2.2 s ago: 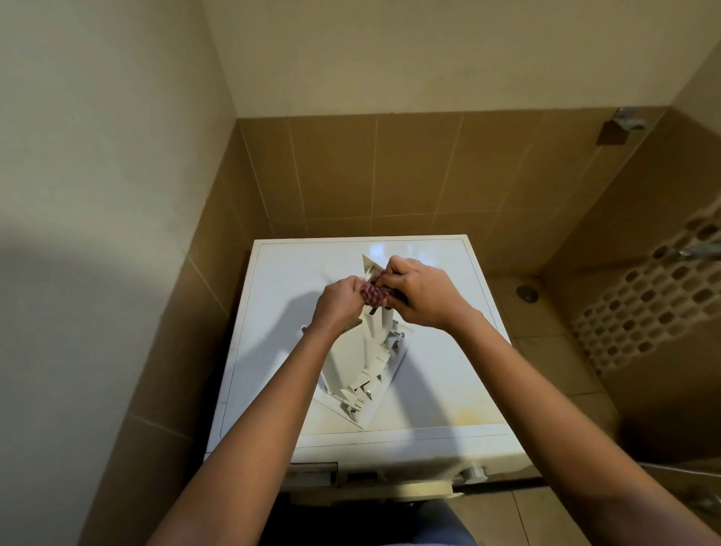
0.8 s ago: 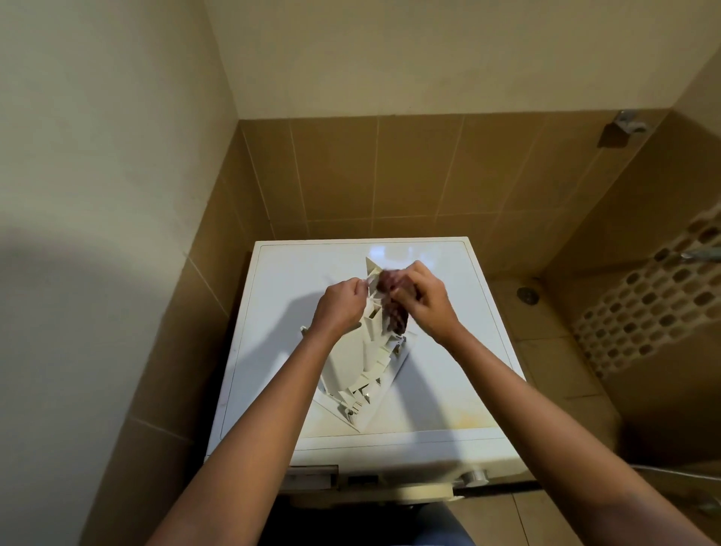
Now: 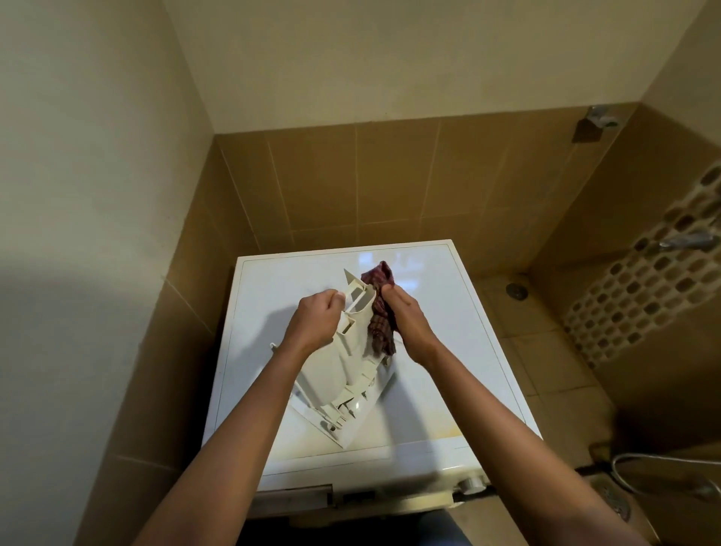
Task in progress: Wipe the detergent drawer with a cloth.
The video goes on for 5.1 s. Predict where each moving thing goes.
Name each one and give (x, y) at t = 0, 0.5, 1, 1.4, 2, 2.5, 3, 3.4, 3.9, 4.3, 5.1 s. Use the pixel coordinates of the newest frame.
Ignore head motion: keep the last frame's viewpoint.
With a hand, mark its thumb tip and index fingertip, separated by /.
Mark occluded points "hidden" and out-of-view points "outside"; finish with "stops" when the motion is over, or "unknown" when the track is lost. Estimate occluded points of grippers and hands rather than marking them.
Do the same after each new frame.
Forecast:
white detergent drawer with blue insert: (338, 366) (345, 325) (343, 304) (342, 306) (351, 316) (336, 318) (319, 326) (343, 352) (346, 367) stops
red checkered cloth: (380, 308) (384, 275) (357, 281) (377, 285) (387, 299) (348, 312) (404, 340) (444, 343) (443, 334) (415, 321) (335, 400)
left hand: (338, 289)/(340, 311) (344, 277)/(345, 294) (318, 288)/(321, 306) (313, 301)/(320, 319) (330, 318)/(331, 337) (318, 333)/(322, 343) (343, 343)/(332, 355) (376, 385)/(360, 390) (375, 415)/(365, 417) (369, 438)/(357, 428) (297, 365)/(300, 367)
right hand: (382, 287)/(366, 291) (386, 266)/(385, 291) (359, 272)/(358, 292) (380, 262)/(370, 272) (370, 258)/(377, 277) (350, 301)/(348, 326) (418, 315)/(401, 315) (491, 303)/(443, 316) (453, 321)/(445, 316) (433, 300)/(421, 303) (351, 453)/(327, 413)

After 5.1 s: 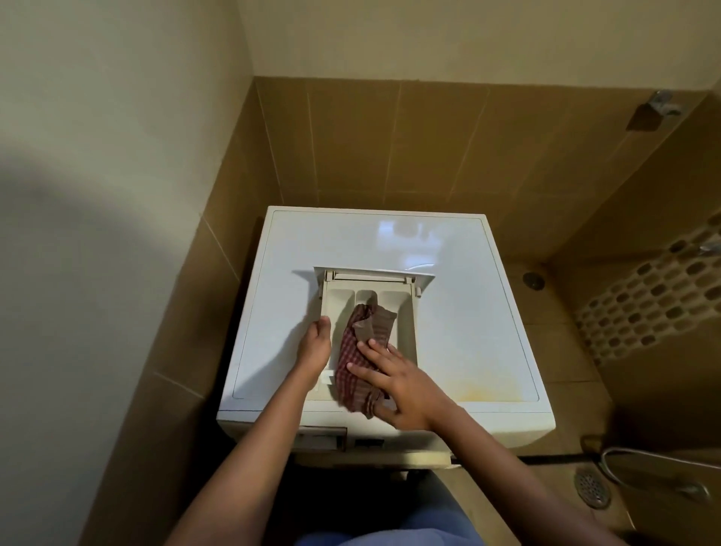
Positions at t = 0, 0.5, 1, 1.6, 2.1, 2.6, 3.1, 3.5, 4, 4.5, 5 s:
red checkered cloth: (360, 351) (355, 345) (366, 352) (372, 312) (353, 305) (368, 302) (378, 308) (363, 317) (363, 301) (373, 303) (389, 308)
left hand: (325, 315)/(325, 318) (321, 316)/(325, 324) (320, 315)/(330, 330) (326, 324)/(332, 330) (332, 352)/(327, 343) (326, 349)/(328, 341) (325, 349)/(328, 341) (328, 348)/(332, 337) (331, 334)/(345, 344) (326, 350)/(328, 344) (331, 319)/(334, 323)
right hand: (371, 401)/(351, 362) (340, 373)/(359, 326) (379, 387)/(359, 349) (378, 312)/(366, 303) (352, 292)/(353, 292) (362, 294)/(359, 289) (375, 299)/(388, 302) (340, 317)/(343, 325) (348, 307)/(362, 301) (370, 310)/(369, 298) (377, 316)/(385, 300)

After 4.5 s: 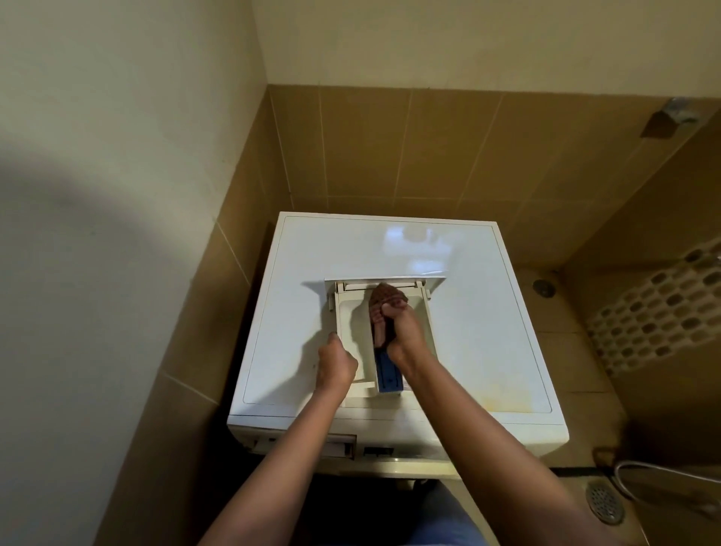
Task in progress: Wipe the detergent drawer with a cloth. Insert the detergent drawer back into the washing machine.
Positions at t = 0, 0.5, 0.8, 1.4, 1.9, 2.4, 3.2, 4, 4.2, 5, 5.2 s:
white detergent drawer with blue insert: (383, 337) (383, 337) (382, 333) (386, 334) (385, 335) (384, 333) (385, 330) (382, 331) (381, 333) (379, 467) (376, 520)
red checkered cloth: (384, 310) (401, 315) (407, 322) (357, 298) (352, 314) (355, 341) (470, 301) (462, 352) stops
left hand: (336, 356)/(339, 350) (342, 325)/(344, 329) (339, 322)/(340, 325) (338, 325)/(352, 327) (334, 324)/(344, 327) (333, 324)/(348, 333) (334, 323)/(343, 329) (347, 332)/(349, 329) (342, 326)/(344, 322) (354, 403)/(357, 404) (355, 467)/(349, 442)
right hand: (382, 316)/(381, 304) (388, 323)/(396, 307) (387, 332)/(397, 330) (346, 332)/(347, 317) (341, 358)/(341, 320) (350, 369)/(359, 371) (469, 300)/(466, 300) (480, 324)/(486, 294) (450, 284)/(466, 244) (451, 485)/(415, 400) (444, 527)/(420, 455)

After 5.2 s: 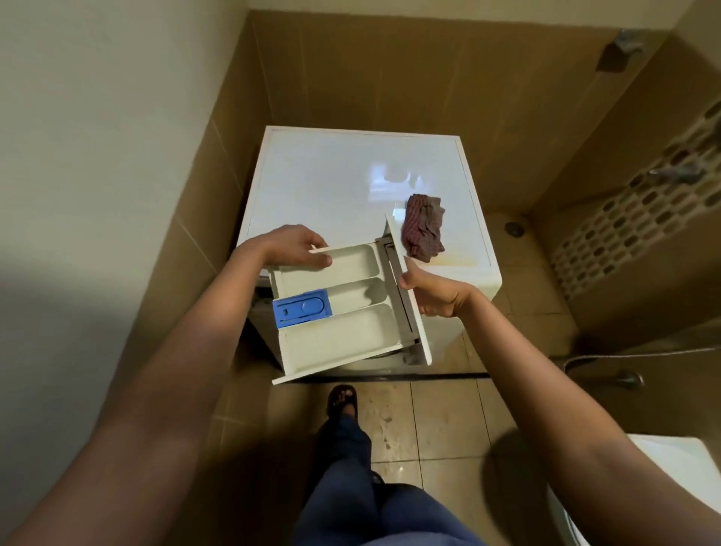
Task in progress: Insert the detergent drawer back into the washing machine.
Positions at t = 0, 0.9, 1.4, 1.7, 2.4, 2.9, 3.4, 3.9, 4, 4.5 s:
white detergent drawer with blue insert: (347, 302) (299, 367) (291, 358) (288, 349) (283, 340) stops
left hand: (331, 261)/(326, 255) (262, 379)/(267, 413) (272, 402)/(267, 406) (263, 396)/(261, 390) (276, 367)/(283, 380) (278, 369)/(278, 375) (273, 368)/(275, 376) (272, 370)/(272, 378) (271, 369)/(270, 379) (277, 366)/(275, 377)
right hand: (392, 285)/(381, 268) (306, 385)/(356, 377) (294, 390)/(343, 388) (284, 384)/(319, 378) (279, 377)/(274, 381) (311, 364)/(320, 380) (361, 290)/(358, 257) (354, 291)/(350, 259) stops

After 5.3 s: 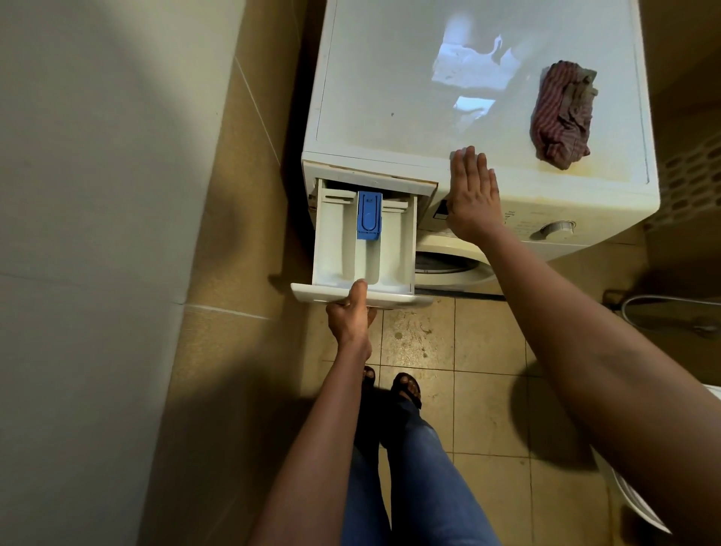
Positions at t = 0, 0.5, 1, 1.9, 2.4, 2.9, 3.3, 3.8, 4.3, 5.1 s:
white detergent drawer with blue insert: (364, 248) (363, 239) (365, 226) (371, 197) (370, 198) (370, 198) (365, 217) (365, 236) (364, 234) (367, 202)
left hand: (363, 283)/(354, 293) (355, 268)/(351, 281) (361, 235)/(354, 250) (368, 168)/(364, 184) (377, 163)/(370, 191) (378, 167)/(372, 186) (359, 216)/(354, 228) (336, 267)/(350, 270) (351, 270)/(351, 272) (365, 191)/(365, 197)

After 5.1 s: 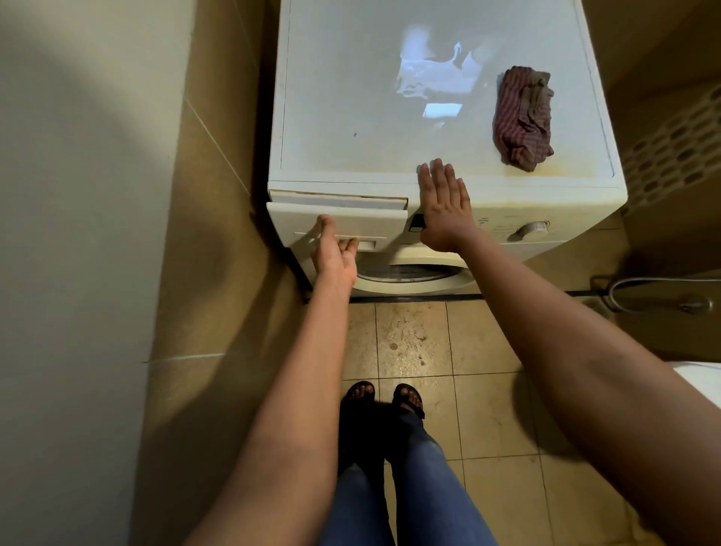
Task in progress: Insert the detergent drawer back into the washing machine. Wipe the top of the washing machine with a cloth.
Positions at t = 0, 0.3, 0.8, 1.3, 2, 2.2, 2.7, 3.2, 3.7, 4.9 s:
red checkered cloth: (524, 118) (524, 118) (524, 118) (524, 118) (527, 110) (524, 113) (532, 104) (543, 79) (559, 43) (522, 128)
left hand: (335, 214)/(336, 219) (336, 200)/(332, 203) (331, 197)/(335, 213) (388, 207)/(389, 214) (494, 161)/(489, 160) (506, 157)/(495, 151) (545, 156)/(519, 117) (534, 44)/(540, 49) (583, 17)/(544, 47) (498, 68)/(496, 70)
right hand: (431, 225)/(427, 165) (429, 227)/(427, 165) (431, 225)/(428, 164) (454, 223)/(456, 168) (537, 127)/(557, 134) (521, 131)/(545, 138) (547, 105)/(551, 95) (573, 47)/(565, 38) outside (589, 76)/(566, 58)

